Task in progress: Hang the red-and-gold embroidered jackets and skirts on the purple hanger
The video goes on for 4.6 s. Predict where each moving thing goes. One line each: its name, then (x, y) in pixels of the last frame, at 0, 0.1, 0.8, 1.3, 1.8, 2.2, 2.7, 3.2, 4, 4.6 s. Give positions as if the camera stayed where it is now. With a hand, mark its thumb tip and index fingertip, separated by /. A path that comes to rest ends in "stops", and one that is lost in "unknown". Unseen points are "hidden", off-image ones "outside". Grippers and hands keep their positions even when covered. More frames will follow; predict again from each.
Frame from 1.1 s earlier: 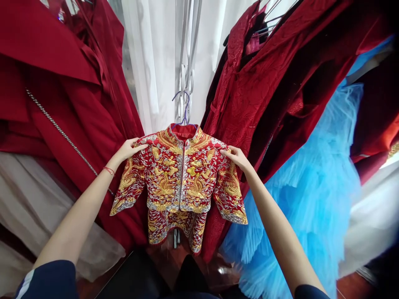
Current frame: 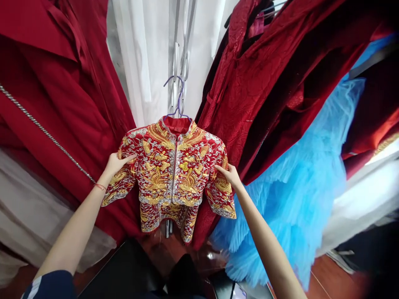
left hand: (136, 157)/(131, 155) (134, 160)/(129, 157) (117, 202)/(115, 200) (118, 218)/(116, 215) unknown
right hand: (216, 166)/(216, 165) (217, 168)/(217, 168) (226, 207)/(227, 209) (221, 225)/(221, 225) (198, 212)/(202, 211) (193, 198)/(194, 194) (195, 193)/(197, 191) (196, 196)/(198, 196) (197, 200)/(199, 199) (189, 239)/(187, 241)

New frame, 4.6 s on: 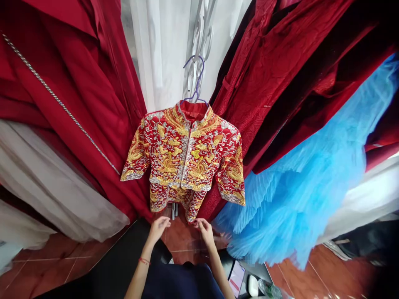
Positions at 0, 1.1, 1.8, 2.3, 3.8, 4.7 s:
red-and-gold embroidered jacket: (186, 153) (189, 156) (187, 157) (189, 165) (189, 159) (182, 160)
left hand: (167, 217)/(168, 217) (195, 135)/(193, 123) (192, 130)/(190, 127) (191, 137)/(190, 132) (178, 114)/(169, 121) (178, 115)/(169, 123)
right hand: (199, 219)/(197, 221) (207, 194)/(202, 197) (197, 181)/(194, 186) (195, 188)/(191, 193) (212, 113)/(214, 113) (191, 131)/(190, 136)

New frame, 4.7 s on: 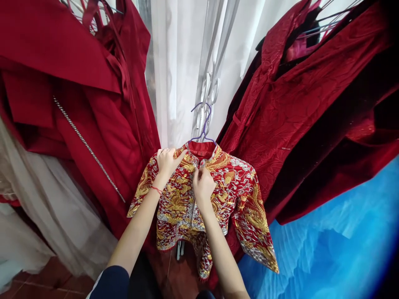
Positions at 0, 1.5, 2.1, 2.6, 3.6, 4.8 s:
red-and-gold embroidered jacket: (189, 193) (194, 191) (194, 191) (193, 192) (198, 189) (199, 187)
left hand: (185, 151)/(176, 157) (184, 151)/(177, 158) (184, 152)/(177, 159) (182, 150)/(178, 158) (183, 151)/(178, 158) (189, 167)/(178, 155)
right hand: (198, 168)/(197, 172) (198, 172)/(195, 177) (199, 177)/(197, 185) (198, 185)/(198, 195) (195, 209)/(198, 220) (190, 228)/(191, 238)

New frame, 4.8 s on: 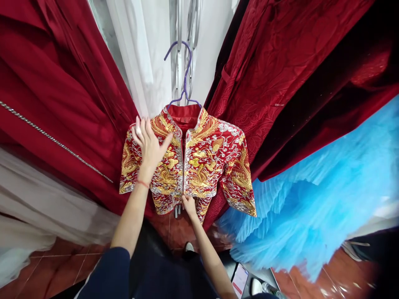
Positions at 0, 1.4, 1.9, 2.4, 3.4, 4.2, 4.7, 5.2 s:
red-and-gold embroidered jacket: (187, 158) (214, 155) (192, 156) (207, 162) (239, 175) (237, 183) (236, 193) (281, 208)
left hand: (172, 138)/(158, 126) (137, 205)/(140, 207) (163, 158)/(144, 145) (132, 141)/(126, 126) (117, 120)/(125, 122) (134, 142)/(131, 140) (134, 125)/(135, 123) (139, 127)/(139, 125)
right hand: (183, 195)/(184, 203) (217, 199)/(215, 202) (186, 154)/(198, 143) (219, 145)/(232, 125) (239, 129)/(242, 133) unknown

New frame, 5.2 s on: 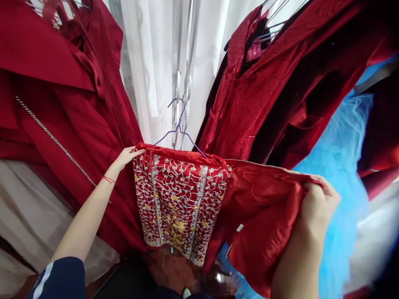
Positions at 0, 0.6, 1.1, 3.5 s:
red-and-gold embroidered jacket: (262, 220) (189, 220) (196, 216) (171, 220)
left hand: (145, 150)/(144, 148) (208, 183)/(211, 178) (214, 180)/(211, 188) (153, 194)/(152, 196)
right hand: (301, 181)/(297, 178) (216, 198)/(230, 187) (205, 213)/(220, 194) (182, 196)/(185, 185)

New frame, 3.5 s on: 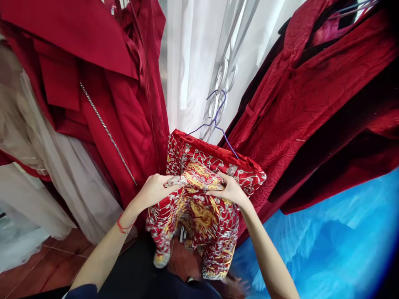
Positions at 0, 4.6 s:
red-and-gold embroidered jacket: (196, 214) outside
left hand: (183, 185)/(179, 187) outside
right hand: (209, 193)/(212, 182) outside

